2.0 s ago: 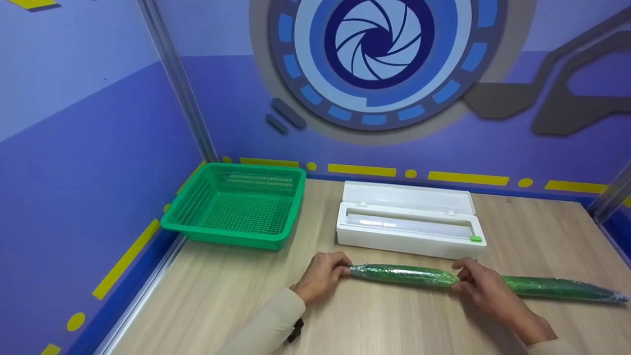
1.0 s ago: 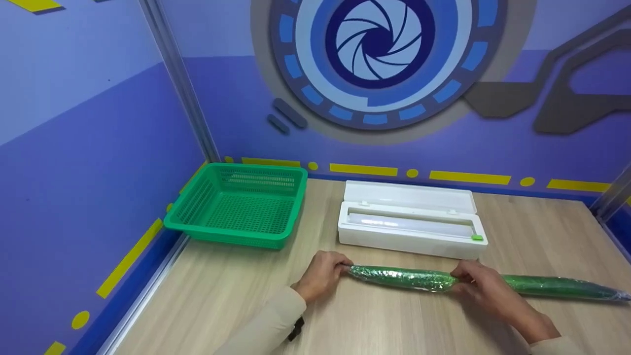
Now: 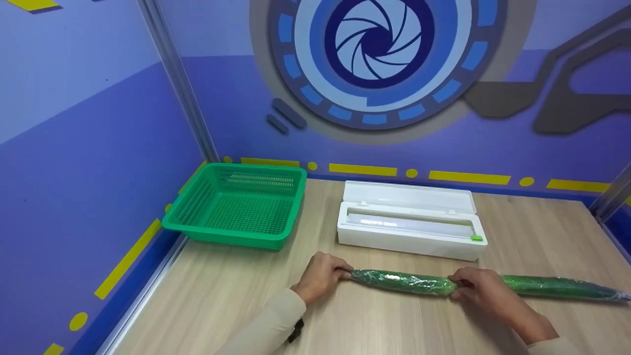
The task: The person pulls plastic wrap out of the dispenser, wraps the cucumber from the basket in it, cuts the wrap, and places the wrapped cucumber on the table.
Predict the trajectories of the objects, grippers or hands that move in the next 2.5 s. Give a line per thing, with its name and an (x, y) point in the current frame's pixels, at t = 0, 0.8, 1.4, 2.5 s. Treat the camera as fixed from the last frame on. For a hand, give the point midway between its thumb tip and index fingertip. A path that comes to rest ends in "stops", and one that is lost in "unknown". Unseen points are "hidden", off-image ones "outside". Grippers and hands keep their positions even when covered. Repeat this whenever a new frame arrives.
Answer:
plastic-wrapped green cucumber: (404, 283) (418, 293) (435, 300) (473, 309)
left hand: (355, 274) (367, 285) (381, 291) (412, 303)
right hand: (452, 292) (470, 305) (489, 309) (526, 316)

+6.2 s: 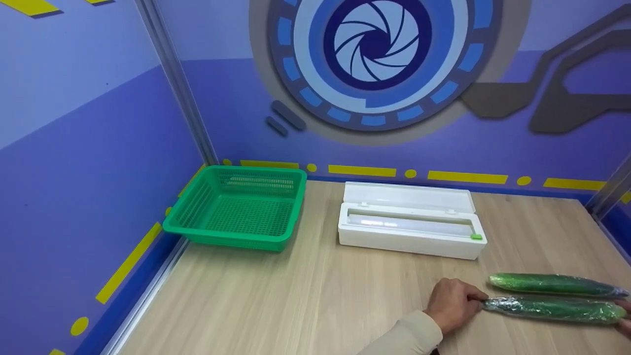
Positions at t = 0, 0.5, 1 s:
left hand: (486, 303) (477, 295) (449, 264)

